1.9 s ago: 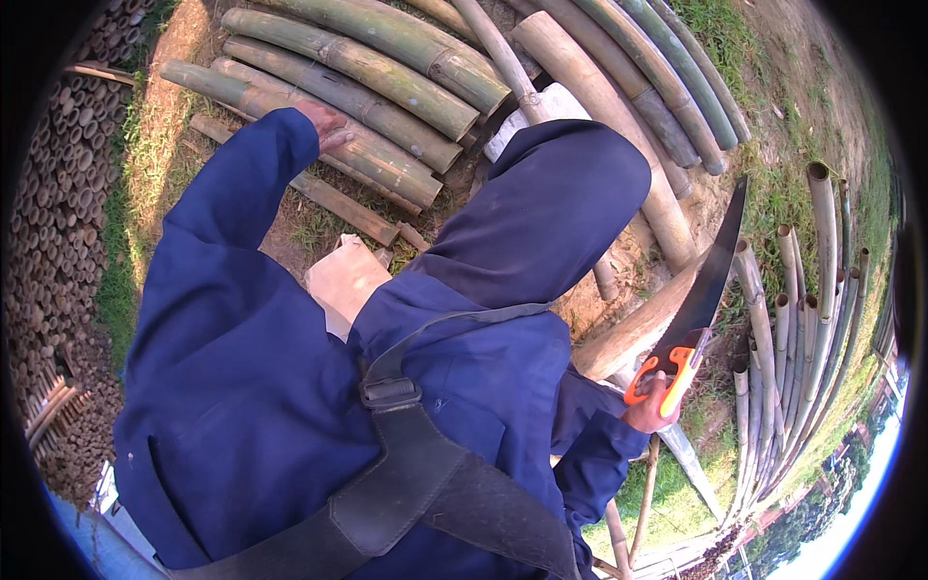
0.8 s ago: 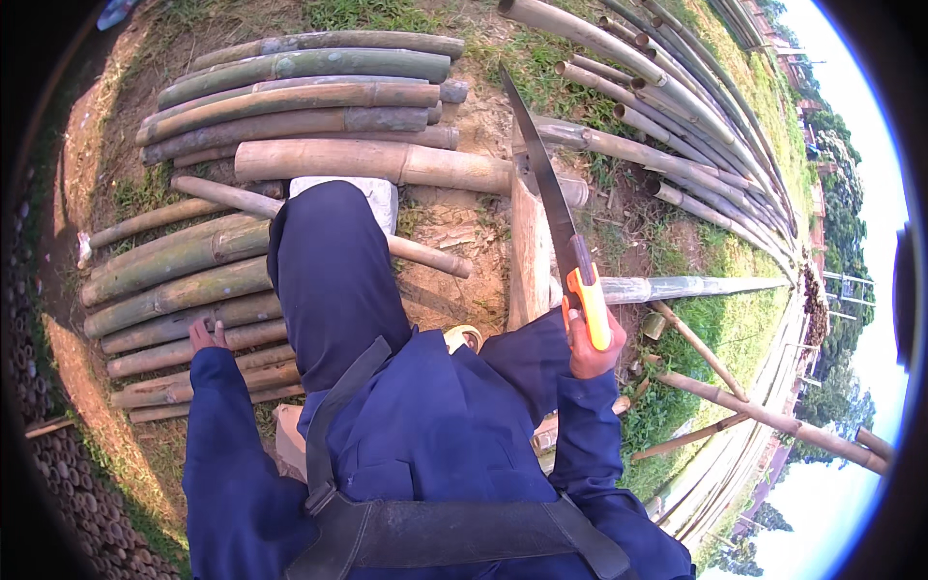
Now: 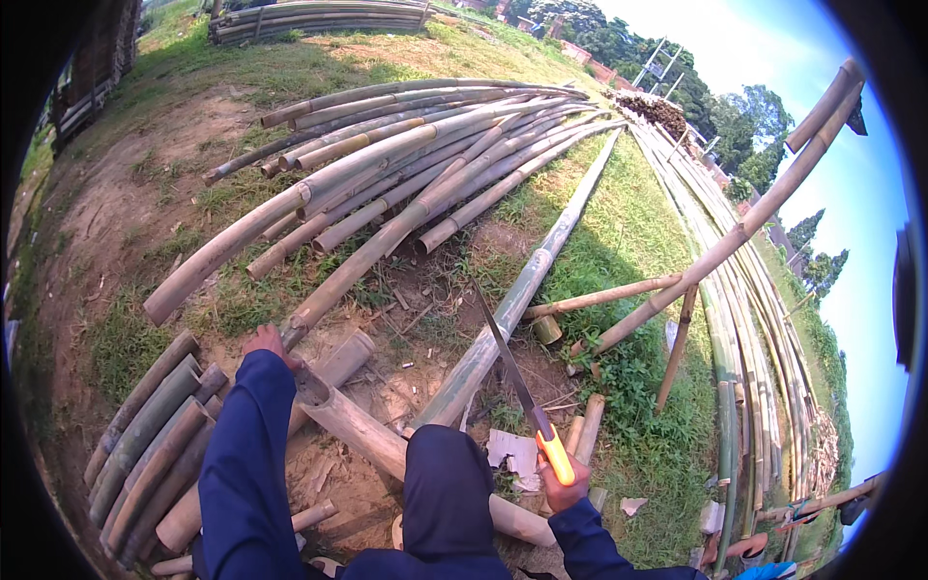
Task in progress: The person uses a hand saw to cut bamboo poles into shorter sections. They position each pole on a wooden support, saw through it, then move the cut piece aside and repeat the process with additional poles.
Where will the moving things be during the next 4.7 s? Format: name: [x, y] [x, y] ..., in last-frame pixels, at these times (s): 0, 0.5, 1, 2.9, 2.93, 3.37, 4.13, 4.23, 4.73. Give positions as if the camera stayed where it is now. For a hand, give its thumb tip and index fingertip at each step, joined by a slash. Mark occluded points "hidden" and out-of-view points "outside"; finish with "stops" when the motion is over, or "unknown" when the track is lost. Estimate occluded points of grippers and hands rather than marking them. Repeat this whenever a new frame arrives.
hand saw with orange handle: [525, 394] [534, 408] [539, 387] [540, 369] [542, 369] [568, 392] [549, 366] [552, 368] [558, 363]
long bamboo pole: [413, 217] [432, 222] [431, 228] [402, 234] [399, 236] [352, 253] [396, 291] stops
left hand: [302, 368]/[271, 333] [314, 368]/[293, 343] [325, 387]/[304, 368] [161, 461]/[153, 405] [167, 465]/[159, 414] [190, 422]/[166, 382] [276, 469]/[247, 437] [278, 462]/[251, 432] [265, 474]/[245, 447]
right hand: [544, 464]/[547, 453] [548, 476]/[550, 463] [547, 453]/[548, 458] [546, 426]/[550, 432] [549, 430]/[552, 435] [568, 455]/[602, 417] [555, 431]/[559, 435] [560, 432]/[563, 436] [571, 424]/[575, 423]

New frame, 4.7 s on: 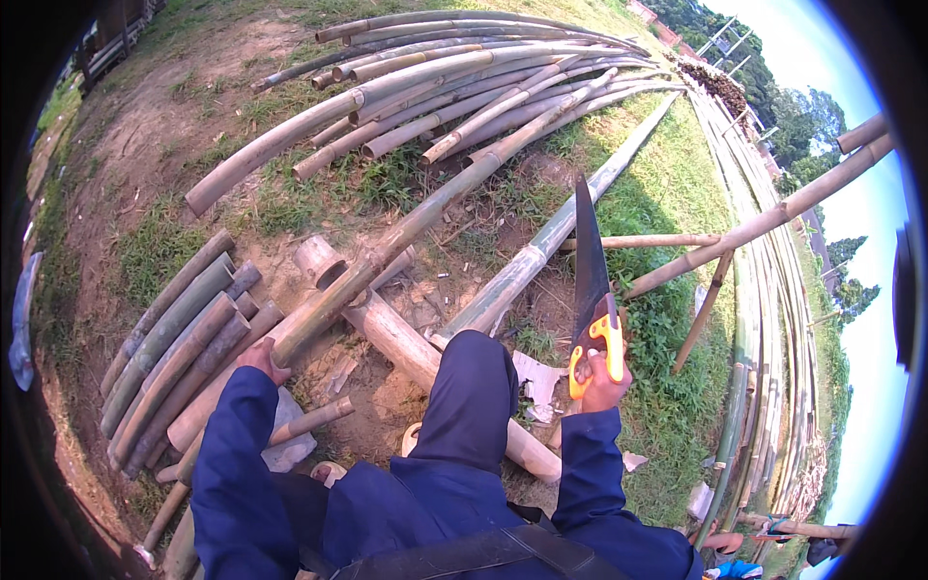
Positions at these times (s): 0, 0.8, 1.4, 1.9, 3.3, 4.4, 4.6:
hand saw with orange handle: [593, 290] [530, 255] [501, 248] [494, 247] [476, 238] [333, 340] [328, 347]
long bamboo pole: [439, 203] [332, 296] [314, 317] [318, 312] [318, 312] [383, 247] [376, 252]
thin pale bamboo measuring stick: [278, 434] [278, 434] [286, 455] [195, 485] [179, 459] [195, 434] [190, 441]
left hand: [286, 374]/[269, 345] [183, 443]/[176, 440] [248, 440]/[237, 441] [246, 436]/[232, 436] [218, 425]/[194, 415] [218, 431]/[200, 427] [219, 429]/[201, 426]
right hand: [596, 354]/[600, 354] [563, 319]/[565, 328] [553, 312]/[558, 330] [546, 311]/[553, 332] [533, 305]/[535, 318] [390, 398]/[383, 382] [386, 406]/[382, 392]

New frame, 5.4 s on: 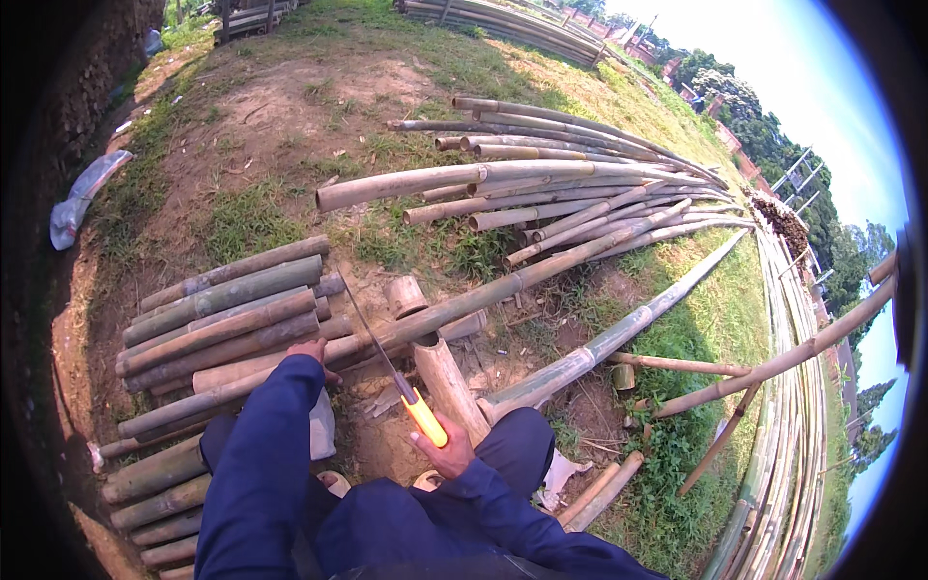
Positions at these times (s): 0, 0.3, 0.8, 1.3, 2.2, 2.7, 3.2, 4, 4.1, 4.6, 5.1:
hand saw with orange handle: [392, 368] [390, 356] [379, 330] [381, 334] [397, 376] [400, 381] [402, 381] [379, 340] [379, 340] [407, 393] [409, 396]
long bamboo pole: [476, 299] [465, 309] [460, 311] [457, 313] [449, 314] stops
thin pale bamboo measuring stick: [254, 384] [266, 377] [261, 377] [264, 374] [258, 377] [254, 375] [254, 375] [248, 404] stops
left hand: [336, 383]/[321, 343] [338, 379]/[324, 348] [339, 378]/[326, 347] [339, 376]/[326, 348] [337, 375]/[322, 346] [335, 374]/[323, 343] [337, 374]/[323, 347] [321, 351]/[305, 351] [317, 343]/[302, 356] stops
right hand: [412, 434]/[422, 427] [410, 421]/[416, 415] [402, 400]/[407, 395] [403, 404]/[406, 398] [421, 441]/[422, 432] [428, 449]/[428, 434] [428, 448]/[429, 437] [405, 407]/[405, 396] [403, 407]/[404, 395] [434, 463]/[434, 449] [437, 468]/[436, 451]

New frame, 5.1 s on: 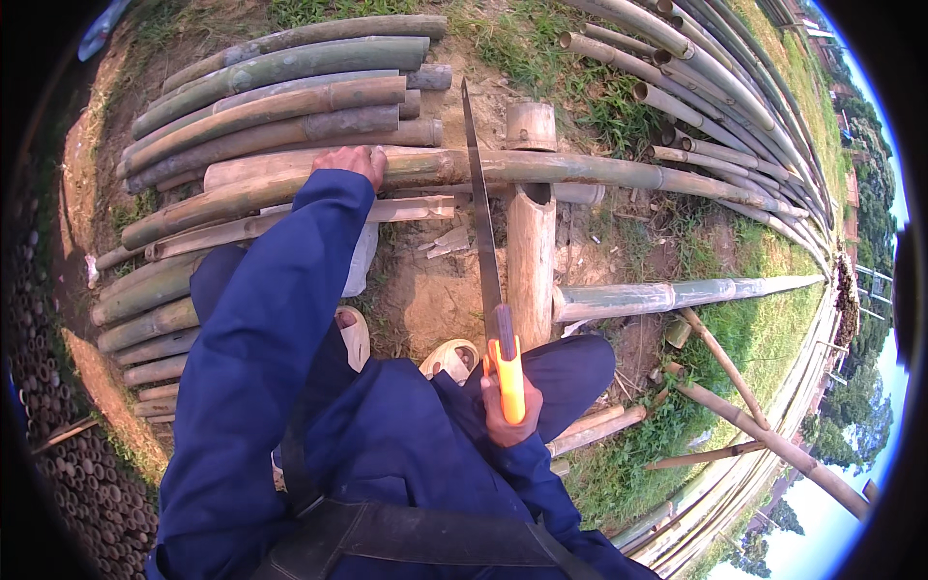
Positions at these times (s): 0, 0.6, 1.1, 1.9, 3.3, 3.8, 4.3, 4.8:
hand saw with orange handle: [489, 261] [492, 181] [490, 203] [494, 291] [486, 261] [487, 263] [490, 277] [486, 265]
right hand: [485, 367]/[493, 345] [486, 283]/[490, 280] [480, 319]/[487, 311] [491, 400]/[502, 370] [483, 377]/[492, 355] [483, 369]/[490, 349] [489, 380]/[498, 356] [482, 375]/[488, 359]

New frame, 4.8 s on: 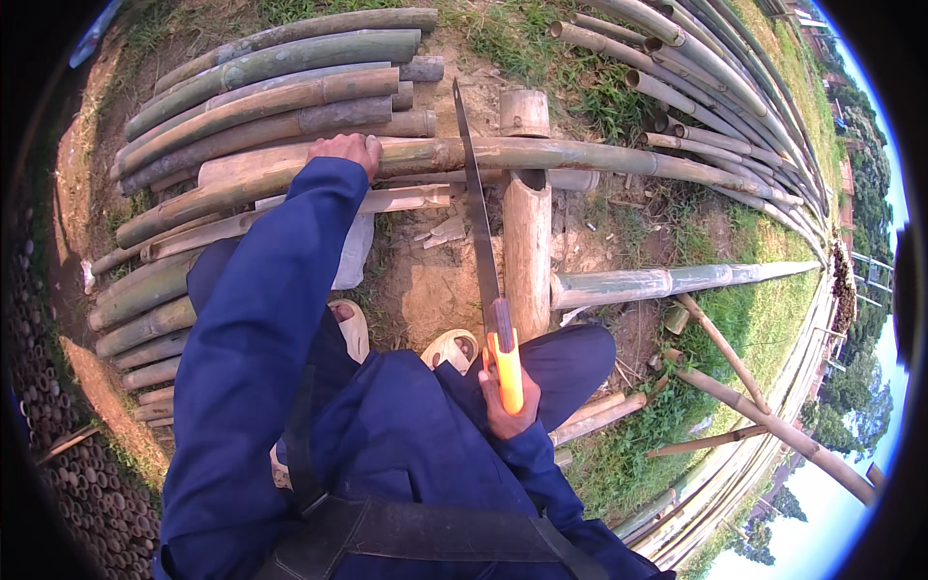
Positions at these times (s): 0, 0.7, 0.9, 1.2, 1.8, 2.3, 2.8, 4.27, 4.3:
hand saw with orange handle: [484, 254] [485, 192] [484, 221] [483, 180] [482, 175] [482, 178] [483, 175] [485, 191] [483, 186]
long bamboo pole: [558, 154] [569, 159] [563, 155] [570, 158] [570, 157] [570, 158] [570, 159] stops
right hand: [483, 364]/[489, 347] [477, 303]/[482, 297] [480, 334]/[485, 323] [476, 286]/[483, 280] [477, 279]/[480, 282] [470, 284]/[476, 287] [475, 279]/[481, 278] [477, 310]/[484, 310] [475, 299]/[482, 301]

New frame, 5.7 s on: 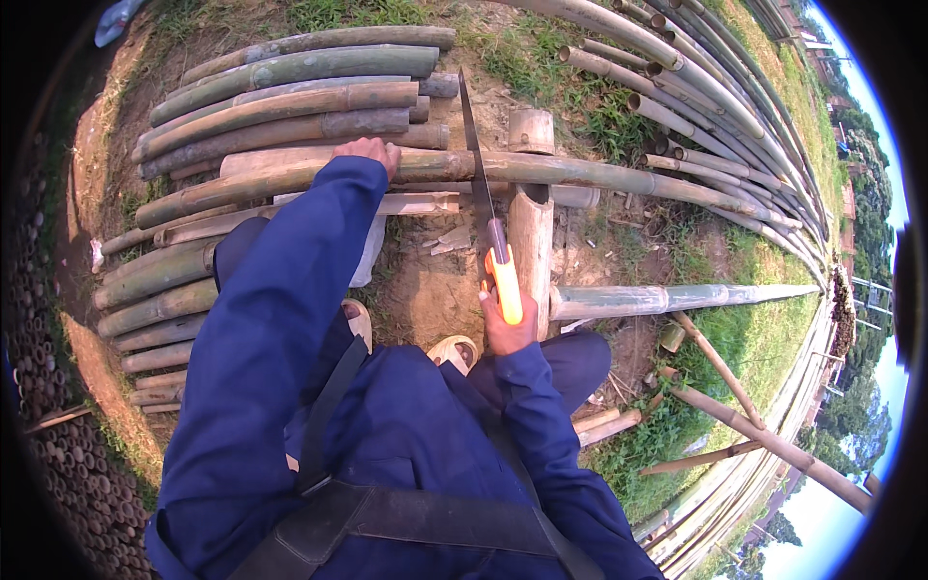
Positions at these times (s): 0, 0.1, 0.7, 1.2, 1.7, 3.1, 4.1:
hand saw with orange handle: [484, 206] [483, 194] [480, 232] [479, 237] [480, 249] [480, 214] [479, 242]
right hand: [481, 301]/[487, 299] [475, 290]/[482, 294] [479, 333]/[484, 324] [479, 336]/[484, 320] [479, 347]/[485, 331] [477, 313]/[482, 308] [476, 336]/[482, 330]

